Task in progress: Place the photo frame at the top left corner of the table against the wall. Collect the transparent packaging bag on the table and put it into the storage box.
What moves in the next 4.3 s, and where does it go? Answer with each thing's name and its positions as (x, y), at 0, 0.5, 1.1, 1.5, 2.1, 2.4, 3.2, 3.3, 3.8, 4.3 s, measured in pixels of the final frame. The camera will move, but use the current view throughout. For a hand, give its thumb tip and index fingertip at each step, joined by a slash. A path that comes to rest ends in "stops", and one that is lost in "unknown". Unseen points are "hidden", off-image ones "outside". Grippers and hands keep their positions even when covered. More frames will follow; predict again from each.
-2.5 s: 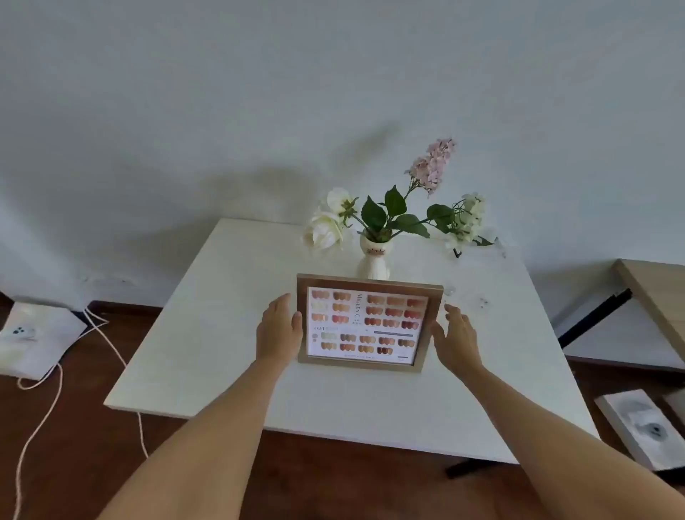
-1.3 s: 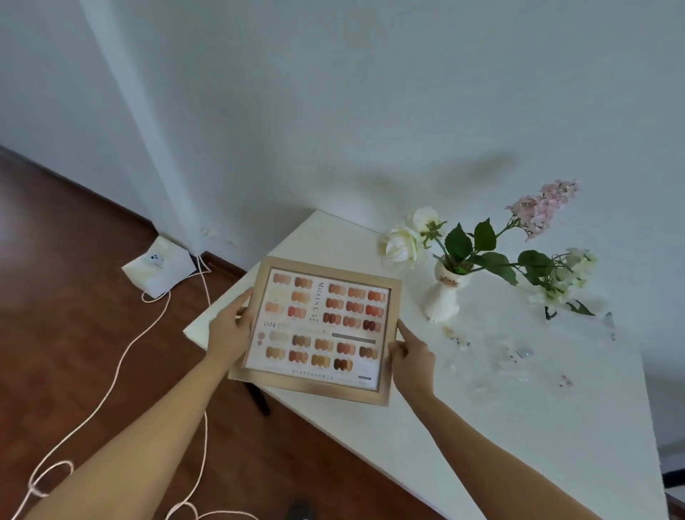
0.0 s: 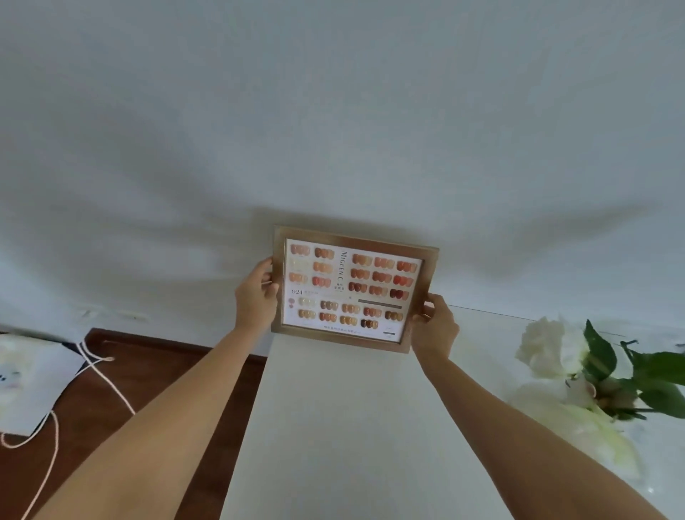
wooden photo frame with color chart: (351, 291) (353, 269) (352, 260) (360, 262) stops
clear bag with small beads: (643, 464) (643, 464) (643, 464) (643, 464) (643, 464) (643, 464) (643, 464) (643, 464) (643, 464) (677, 503)
left hand: (276, 283)/(277, 260) (282, 264)/(280, 254) (284, 257)/(282, 246) (285, 269)/(276, 250) (329, 361)/(317, 340) (438, 472)/(422, 446) outside/(669, 480) (684, 511)/(667, 467) outside/(666, 486) outside
right hand: (427, 318)/(422, 297) (423, 298)/(415, 283) (422, 285)/(414, 273) (424, 291)/(426, 276) (438, 415)/(442, 395) outside/(578, 511) outside outside outside outside

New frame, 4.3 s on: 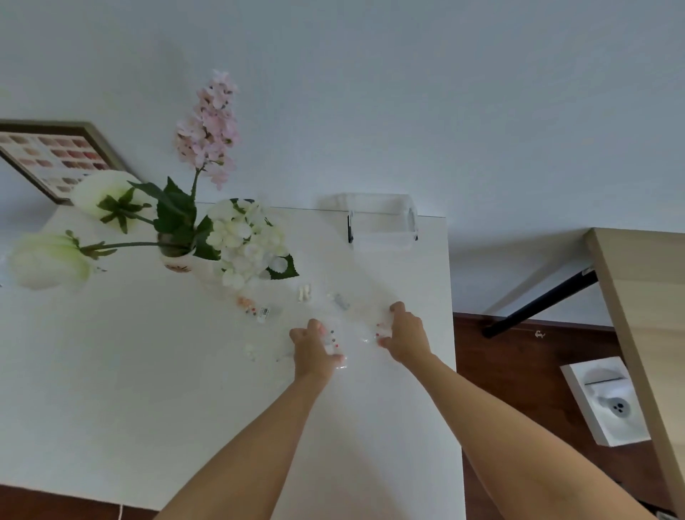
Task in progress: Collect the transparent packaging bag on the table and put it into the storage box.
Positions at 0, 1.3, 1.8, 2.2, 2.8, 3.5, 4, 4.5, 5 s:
clear bag with red charms: (380, 328) (393, 216) (393, 216) (393, 216) (393, 216) hidden hidden hidden hidden
clear bag with small beads: (334, 343) (381, 224) (381, 224) (381, 224) hidden hidden hidden hidden hidden
clear bag with silver charms: (341, 302) (341, 302) (341, 302) (354, 317) (411, 261) (406, 219) hidden hidden hidden
clear bag with pale charms: (305, 292) (305, 292) (305, 292) (326, 316) (364, 226) (383, 216) hidden hidden hidden
clear bag with dark beads: (253, 312) (253, 312) (253, 312) (253, 312) (253, 312) (253, 312) (253, 312) (253, 312) (268, 343)
clear bag with metal charms: (267, 312) (267, 312) (267, 312) (267, 312) (267, 312) (267, 312) (267, 312) (267, 312) (302, 327)
left hand: (342, 361)/(328, 337) (385, 229)/(375, 211) (308, 312)/(303, 295) (310, 325)/(321, 322) (359, 238)/(364, 240) (369, 220)/(374, 217) (328, 265)/(321, 258) (256, 324)/(251, 308) (272, 350)/(260, 331)
right hand: (382, 339)/(392, 311) (423, 262)/(420, 253) (341, 318)/(337, 294) (370, 320)/(360, 311) (422, 263)/(414, 268) (415, 217)/(416, 219) (377, 247)/(373, 243) (294, 301)/(288, 273) (315, 328)/(318, 319)

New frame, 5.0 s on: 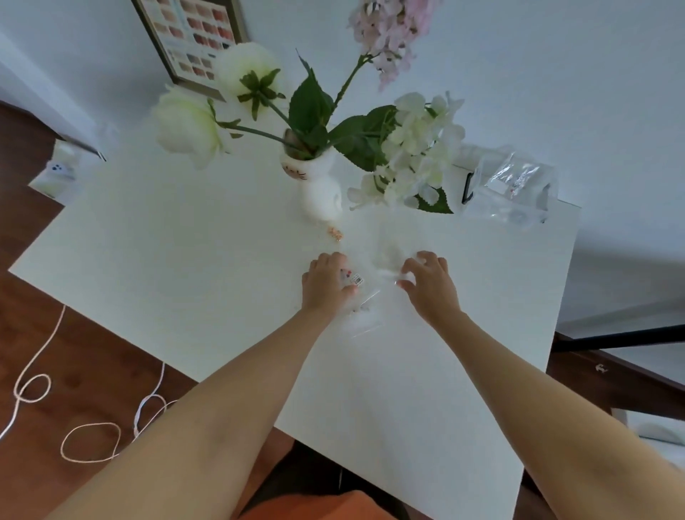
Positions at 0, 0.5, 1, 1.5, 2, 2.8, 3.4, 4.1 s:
clear bag with dark beads: (351, 280) (398, 265) (519, 177) (505, 180) hidden hidden hidden hidden
clear bag with metal charms: (389, 276) (463, 249) (586, 194) (529, 192) hidden hidden hidden hidden
clear bag with orange charms: (334, 233) (334, 233) (334, 233) (334, 233) (334, 233) (332, 231) (360, 240) (509, 177)
clear bag with white charms: (330, 282) (330, 282) (330, 282) (330, 282) (329, 291) (335, 241) (362, 252) (508, 177)
small clear plastic bag: (364, 317) (364, 317) (364, 317) (364, 317) (364, 317) (381, 308) (501, 235) (528, 197)
left hand: (353, 288)/(345, 265) (391, 249)/(394, 251) (501, 190)/(499, 185) (449, 220)/(437, 207) (335, 301)/(332, 274) (334, 247)/(332, 230) (365, 259)/(362, 243) (506, 177)/(511, 162)
right hand: (402, 281)/(406, 273) (484, 261)/(478, 263) (607, 214)/(600, 213) (557, 202)/(548, 204) (373, 322)/(375, 299) (393, 314)/(394, 310) (505, 243)/(505, 236) (558, 209)/(565, 202)

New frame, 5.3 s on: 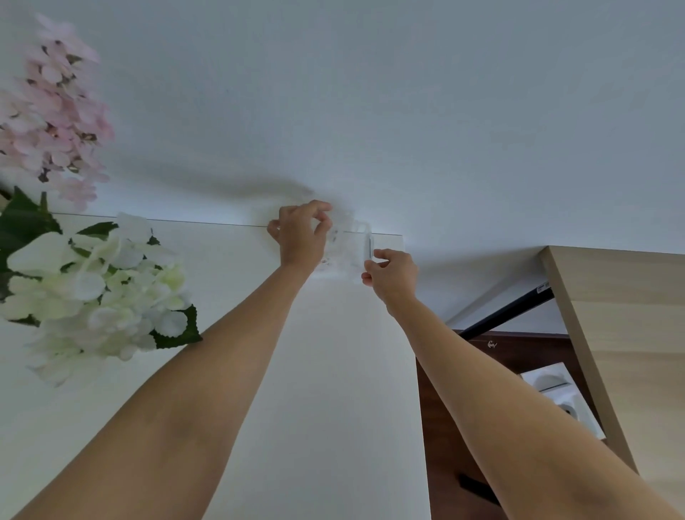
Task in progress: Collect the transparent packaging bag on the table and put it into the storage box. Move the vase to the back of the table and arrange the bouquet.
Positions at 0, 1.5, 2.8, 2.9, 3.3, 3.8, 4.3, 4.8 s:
white ceramic vase: (42, 321) (42, 321) outside outside outside outside outside outside
large white rose: outside outside outside outside outside outside (9, 201) outside
white hydrangea stem: (98, 295) (98, 295) (159, 284) (167, 283) (201, 244) (242, 190) (265, 194) (233, 185)
pink lilac stem: (53, 113) (53, 113) (16, 114) (13, 112) (38, 78) (68, 24) (52, 18) (52, 18)
left hand: (324, 218)/(328, 206) (290, 327)/(266, 294) (76, 330)/(79, 319) (77, 327)/(80, 318) (87, 288)/(95, 283) (109, 240)/(115, 235) (98, 234)/(99, 227) outside
right hand: (374, 265)/(375, 254) (355, 280)/(362, 272) (105, 339)/(128, 311) (101, 337)/(124, 311) (109, 297)/(135, 277) (128, 248)/(152, 233) (130, 237)/(164, 226) (238, 195)/(227, 182)

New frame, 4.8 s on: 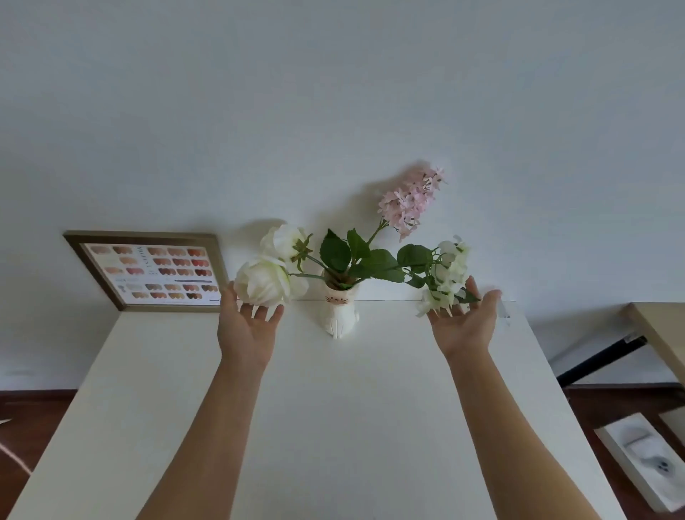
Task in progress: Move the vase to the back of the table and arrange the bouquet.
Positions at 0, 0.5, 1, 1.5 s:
large white rose: (263, 283) (325, 276) (320, 301) (320, 301)
small white rose: (285, 244) (285, 244) (287, 247) (304, 239)
white hydrangea stem: (447, 277) (391, 283) (384, 292) (384, 292)
pink lilac stem: (410, 199) (410, 199) (410, 199) (371, 196)
left hand: (234, 286)/(247, 275) (305, 260)/(310, 253) (260, 248)/(256, 257) (274, 218)/(293, 228)
right hand: (490, 287)/(461, 277) (412, 251)/(401, 240) (405, 250)/(401, 247) (353, 239)/(356, 237)

